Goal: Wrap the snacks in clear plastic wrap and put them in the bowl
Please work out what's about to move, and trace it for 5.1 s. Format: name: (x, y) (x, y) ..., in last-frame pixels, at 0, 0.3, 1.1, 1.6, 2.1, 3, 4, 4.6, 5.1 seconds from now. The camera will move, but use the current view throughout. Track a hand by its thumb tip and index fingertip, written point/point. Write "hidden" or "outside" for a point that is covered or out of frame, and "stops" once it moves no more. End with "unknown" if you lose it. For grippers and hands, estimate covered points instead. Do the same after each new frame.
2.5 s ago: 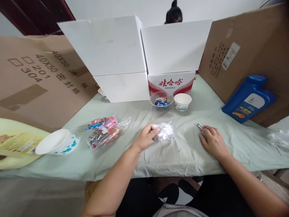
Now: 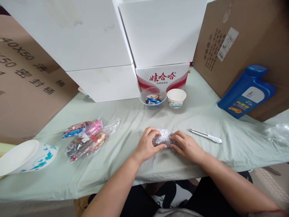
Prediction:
white and brown snack packet: (163, 139) (163, 138) (165, 141) (165, 141) (163, 144) (167, 89) (152, 92) stops
clear plastic wrap sheet: (163, 138) (161, 135) (168, 136) (166, 136) (159, 148) (167, 153) (165, 153) (163, 148) (163, 146)
left hand: (162, 140)/(160, 136) (149, 130)/(148, 132) (143, 135)/(146, 132) (151, 137)/(156, 137) (154, 183)/(156, 187) (162, 169)/(159, 137) (159, 167)/(157, 135) (151, 139)/(149, 129) (149, 179)/(150, 172)
right hand: (172, 143)/(170, 140) (176, 138)/(174, 141) (186, 127)/(184, 123) (174, 136)/(170, 131) (174, 136)/(172, 132) (169, 98)/(167, 88) (177, 139)/(176, 126) (174, 135)/(173, 122) (190, 170)/(186, 164)

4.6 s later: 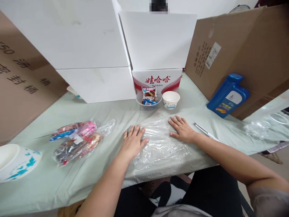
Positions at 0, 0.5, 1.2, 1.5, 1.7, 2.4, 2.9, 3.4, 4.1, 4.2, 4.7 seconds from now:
clear plastic wrap sheet: (159, 146) (160, 144) (164, 145) (166, 141) (167, 141) (167, 145) (169, 144) (169, 142) (169, 143) (169, 143) (164, 143)
left hand: (147, 138)/(145, 129) (148, 176)/(149, 169) (146, 145)/(145, 142) (145, 141)/(143, 142) (144, 140)/(142, 142) (146, 146)/(143, 143) (145, 151)/(147, 146) (148, 148)/(147, 148) (145, 149)/(145, 151) (145, 149)/(145, 151) (142, 144)/(141, 148)
right hand: (169, 134)/(168, 121) (186, 163)/(181, 159) (188, 142)/(193, 140) (191, 130)/(193, 131) (193, 128)/(193, 130) (190, 133)/(189, 136) (193, 126)/(192, 132) (187, 128)/(190, 130) (190, 116)/(191, 122) (191, 116)/(191, 122) (182, 120)/(182, 122)

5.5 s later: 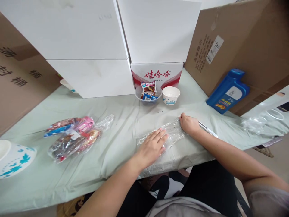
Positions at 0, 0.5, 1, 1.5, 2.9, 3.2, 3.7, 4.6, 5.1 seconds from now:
clear plastic wrap sheet: (163, 137) (164, 137) (162, 136) (167, 133) (167, 135) (170, 149) (166, 140) stops
left hand: (162, 143)/(165, 136) (162, 150)/(165, 137) (153, 157)/(153, 151) (144, 140)/(143, 143) (153, 137)/(154, 133) (161, 141)/(159, 132) (165, 149)/(166, 138) (168, 152)/(170, 146) (163, 152)/(167, 151)
right hand: (181, 118)/(182, 118) (172, 139)/(167, 127) (175, 143)/(170, 126) (190, 139)/(188, 140) (187, 157)/(180, 139) (195, 171)/(186, 170) (164, 128)/(161, 128) (159, 131)/(159, 126) (162, 135)/(161, 134)

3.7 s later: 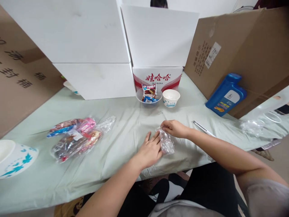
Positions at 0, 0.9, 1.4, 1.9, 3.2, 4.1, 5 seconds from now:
clear plastic wrap sheet: (166, 142) (164, 140) (165, 141) (161, 139) (158, 131) hidden hidden
blue snack packets: (62, 128) (62, 128) (62, 128) (62, 128) (62, 128) (62, 128) (59, 117)
clear plastic wrap sheet: (62, 127) (62, 127) (62, 127) (62, 127) (62, 127) (62, 127) (61, 117)
left hand: (165, 150)/(166, 140) (168, 154)/(170, 148) (163, 153)/(167, 152) (156, 136)/(159, 136) (149, 134)/(151, 133) (155, 139)/(154, 136) (64, 113)/(60, 112)
right hand: (164, 130)/(161, 130) (159, 132)/(160, 128) (162, 136)/(161, 135) (163, 130)/(158, 130) (162, 131)/(160, 132) (181, 104)/(182, 105) (202, 132)/(200, 127)

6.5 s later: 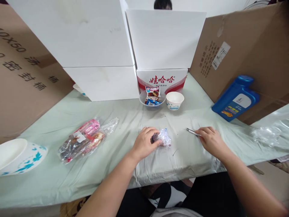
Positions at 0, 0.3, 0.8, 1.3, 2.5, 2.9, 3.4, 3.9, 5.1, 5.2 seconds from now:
blue snack packets: (162, 138) (163, 140) (166, 132) (165, 135) (168, 95) (156, 96) (158, 97) stops
clear plastic wrap sheet: (163, 138) (164, 140) (167, 133) (165, 132) (169, 146) (169, 144) (163, 150) (159, 146) (162, 149) (162, 147)
left hand: (160, 140)/(160, 133) (161, 141)/(163, 135) (146, 133)/(143, 132) (155, 136)/(159, 131) (157, 157)/(156, 135) (157, 158)/(156, 136) (154, 156)/(152, 139) (154, 146)/(150, 130) (147, 159)/(146, 159) (147, 153)/(143, 153)
right hand: (197, 136)/(192, 132) (170, 143)/(164, 136) (188, 126)/(186, 125) (174, 136)/(174, 128) (169, 103)/(167, 97) (161, 98)/(155, 97) (158, 137)/(153, 134) (162, 149)/(165, 127) (193, 163)/(191, 164) (194, 159)/(194, 160)

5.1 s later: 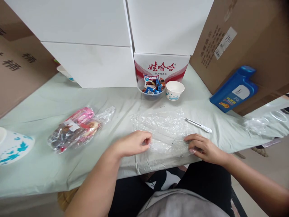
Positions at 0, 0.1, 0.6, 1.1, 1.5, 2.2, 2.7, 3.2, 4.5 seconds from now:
clear plastic wrap sheet: (163, 137) (163, 135) (161, 124) (157, 124) (159, 123) (161, 131) (165, 132) (172, 132) (170, 136)
left hand: (148, 146)/(147, 147) (148, 141)/(144, 141) (136, 120)/(135, 119) (131, 120)/(130, 118) (149, 125)/(151, 121) (157, 139)/(157, 124) (158, 154)/(156, 142) (145, 141)/(147, 143) (145, 128)/(145, 129)
right hand: (192, 149)/(190, 151) (193, 146)/(192, 147) (182, 117)/(185, 114) (180, 117)/(180, 112) (178, 117)/(178, 112) (171, 150)/(168, 127) (189, 153)/(184, 146) (201, 143)/(197, 143) (193, 132)/(195, 133)

